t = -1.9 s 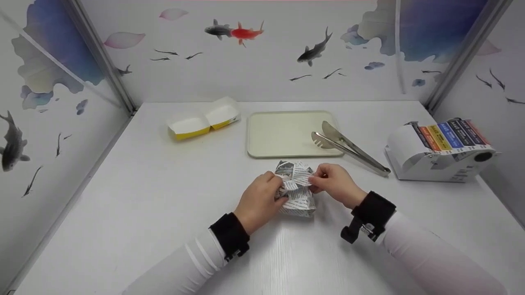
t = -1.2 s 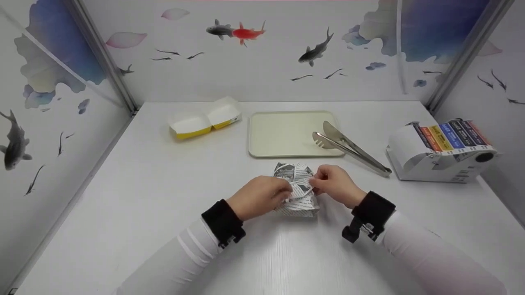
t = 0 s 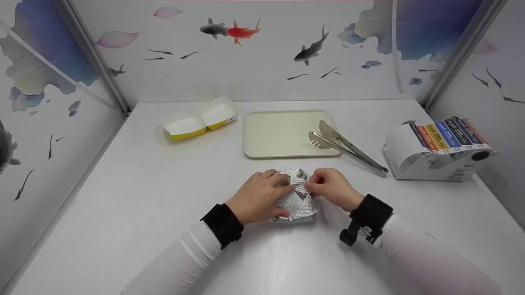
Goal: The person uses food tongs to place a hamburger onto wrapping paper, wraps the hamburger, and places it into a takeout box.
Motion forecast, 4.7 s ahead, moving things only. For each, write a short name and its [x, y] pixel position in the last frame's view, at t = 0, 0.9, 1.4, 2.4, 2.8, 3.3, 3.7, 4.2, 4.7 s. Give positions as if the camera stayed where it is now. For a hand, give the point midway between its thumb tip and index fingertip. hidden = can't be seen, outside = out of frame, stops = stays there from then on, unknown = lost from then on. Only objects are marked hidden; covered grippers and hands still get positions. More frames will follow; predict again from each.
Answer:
purple label sticker: [418, 134] [418, 134] hidden hidden hidden hidden hidden hidden [405, 132]
right hand: [312, 188] [335, 160] [377, 132] [417, 151] [416, 149] [415, 148] [412, 150] [403, 154] [400, 156]

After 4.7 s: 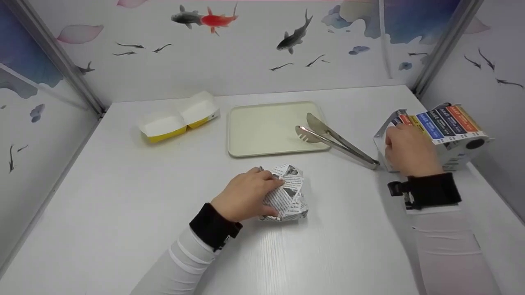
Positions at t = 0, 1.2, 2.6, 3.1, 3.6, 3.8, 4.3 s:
purple label sticker: [396, 123] [402, 127] [406, 123] [412, 115] [409, 101] [400, 99] [355, 135]
right hand: [391, 148] [414, 140] [420, 130] [422, 123] [427, 114] [419, 114] [377, 140]

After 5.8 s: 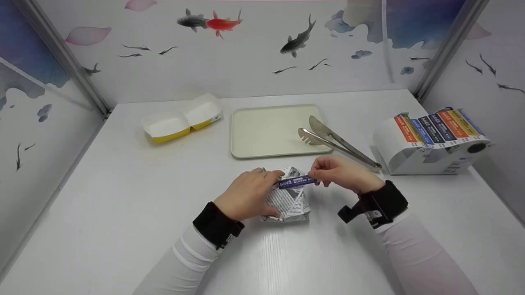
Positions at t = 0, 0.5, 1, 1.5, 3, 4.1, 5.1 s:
hamburger wrapped in newsprint-pattern paper: [286, 195] [287, 195] [287, 195] [286, 195] [284, 193] [278, 185] [278, 185]
purple label sticker: [296, 182] [296, 184] [294, 186] [303, 183] [293, 185] [286, 176] [286, 176]
left hand: [285, 196] [289, 198] [289, 203] [288, 203] [286, 201] [238, 155] [176, 148]
right hand: [315, 179] [313, 181] [312, 186] [321, 167] [306, 185] [320, 162] [331, 152]

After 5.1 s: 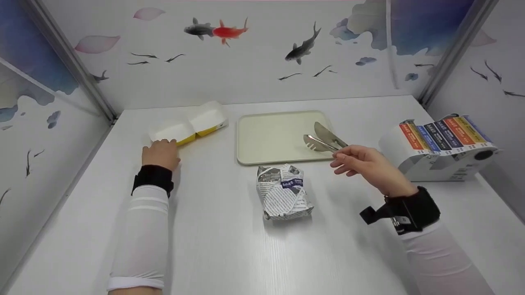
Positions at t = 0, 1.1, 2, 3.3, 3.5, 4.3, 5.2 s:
hamburger wrapped in newsprint-pattern paper: [284, 192] [284, 192] [284, 192] [289, 191] [291, 189] [262, 183] [224, 224]
yellow and white clamshell takeout box: [189, 125] [194, 166] [226, 210] [229, 215] stops
purple label sticker: [292, 184] [292, 184] [292, 184] [295, 181] [297, 180] [270, 175] [232, 214]
left hand: [182, 154] [211, 196] [244, 247] [281, 184] [287, 184] [256, 185] [220, 225]
right hand: [337, 159] [338, 159] [332, 164] [305, 191] [306, 191] [285, 187] [250, 232]

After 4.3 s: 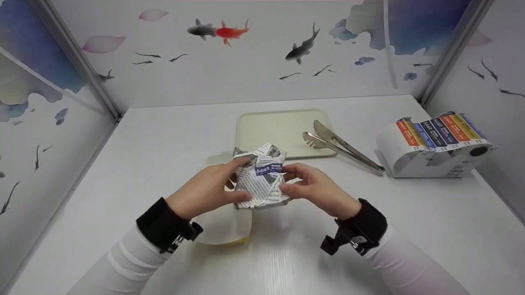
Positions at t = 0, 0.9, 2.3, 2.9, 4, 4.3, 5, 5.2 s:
hamburger wrapped in newsprint-pattern paper: [261, 177] [224, 217] [277, 205] [277, 205] [275, 210] [273, 211] [270, 207] [271, 207]
yellow and white clamshell takeout box: [226, 209] [226, 209] [271, 187] stops
purple label sticker: [269, 170] [232, 207] [284, 194] [284, 195] [281, 201] stops
left hand: [255, 179] [220, 218] [267, 203] [268, 209] [266, 213] [266, 213] [268, 208] [266, 208]
right hand: [283, 181] [249, 225] [302, 201] [299, 196] [291, 206] [293, 207] [286, 203] [287, 203]

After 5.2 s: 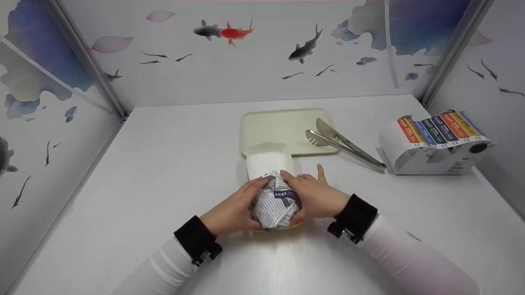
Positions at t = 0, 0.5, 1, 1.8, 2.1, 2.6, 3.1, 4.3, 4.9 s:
left hand: [270, 203] [259, 195] [250, 159] [256, 153] [258, 148] [258, 172] [266, 196] [273, 194] [276, 187]
right hand: [290, 198] [302, 183] [307, 159] [297, 163] [297, 154] [297, 169] [297, 184] [291, 192] [294, 183]

